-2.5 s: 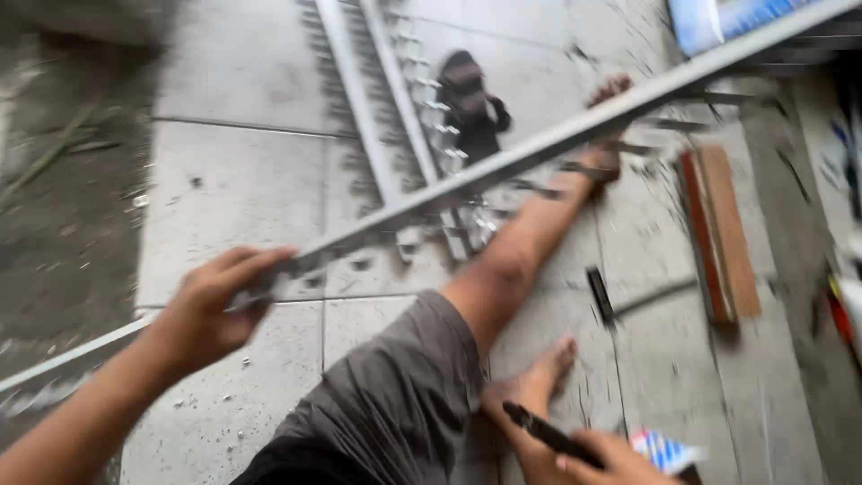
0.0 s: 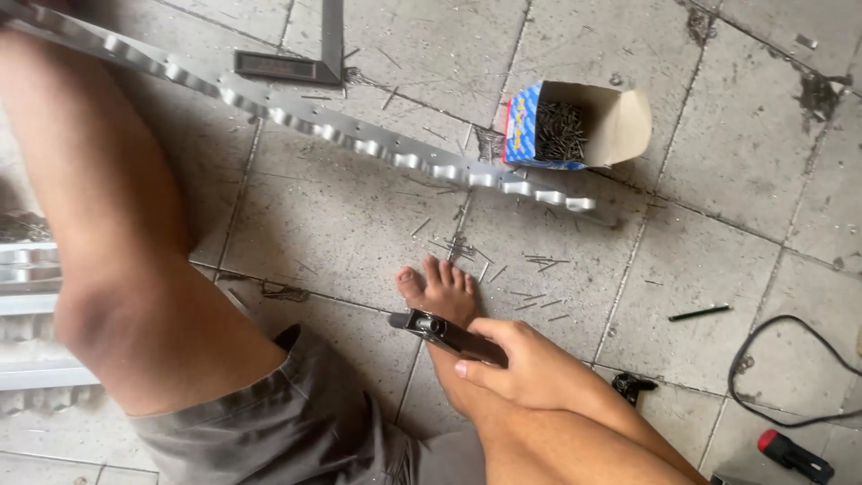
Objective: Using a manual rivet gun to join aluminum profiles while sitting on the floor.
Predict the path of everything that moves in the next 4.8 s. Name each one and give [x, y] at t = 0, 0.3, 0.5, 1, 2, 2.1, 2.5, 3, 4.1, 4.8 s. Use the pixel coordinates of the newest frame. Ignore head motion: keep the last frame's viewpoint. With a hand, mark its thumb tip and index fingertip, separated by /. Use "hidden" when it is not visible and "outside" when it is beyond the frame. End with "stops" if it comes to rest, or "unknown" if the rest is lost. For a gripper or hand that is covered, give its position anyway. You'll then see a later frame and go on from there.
aluminum profile with wavy strip: hidden [279, 110] [279, 110] [280, 119] [256, 113] stops
black rivet gun with yellow handles: [451, 337] [457, 335] [455, 316] [495, 273] [453, 266] [446, 260] [478, 264] [483, 304] [492, 314] [493, 315]
small metal rivet: hidden hidden hidden hidden hidden hidden hidden hidden [528, 259] [510, 269]
right hand: [464, 370]/[466, 361] [467, 365]/[473, 364] [466, 351]/[462, 336] [495, 290]/[502, 307] [450, 328]/[444, 325] [444, 332]/[477, 313] [551, 128]/[543, 94] [541, 125]/[536, 117] [535, 275]/[534, 262] [519, 273]/[511, 254]

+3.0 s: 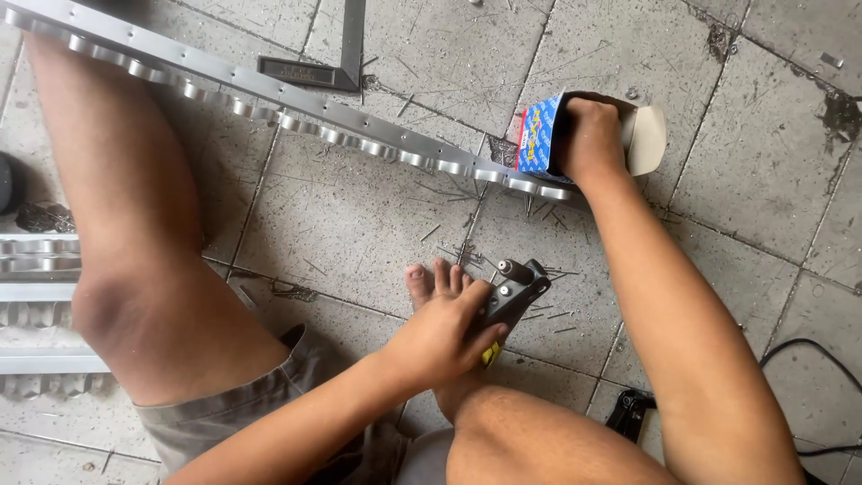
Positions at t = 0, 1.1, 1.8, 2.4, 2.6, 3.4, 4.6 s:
aluminum profile with wavy strip: [290, 105] [290, 105] [290, 105] [290, 105] [290, 105] [352, 151] [345, 144]
black rivet gun with yellow handles: [505, 304] [514, 315] [514, 316] [597, 246] [619, 251] [565, 298] [569, 297]
small metal rivet: hidden [555, 258] [536, 268] [559, 145] [587, 154] hidden hidden
left hand: [500, 324]/[490, 301] [495, 337]/[489, 311] [497, 339]/[491, 307] [584, 262]/[581, 219] [600, 251]/[585, 226] [472, 218]/[459, 209] [487, 220]/[489, 212]
right hand: [566, 132]/[560, 124] [561, 274]/[561, 261] [545, 272]/[538, 253] [556, 392]/[533, 296] [581, 335]/[539, 284] [446, 255]/[463, 252] [446, 289]/[448, 268]

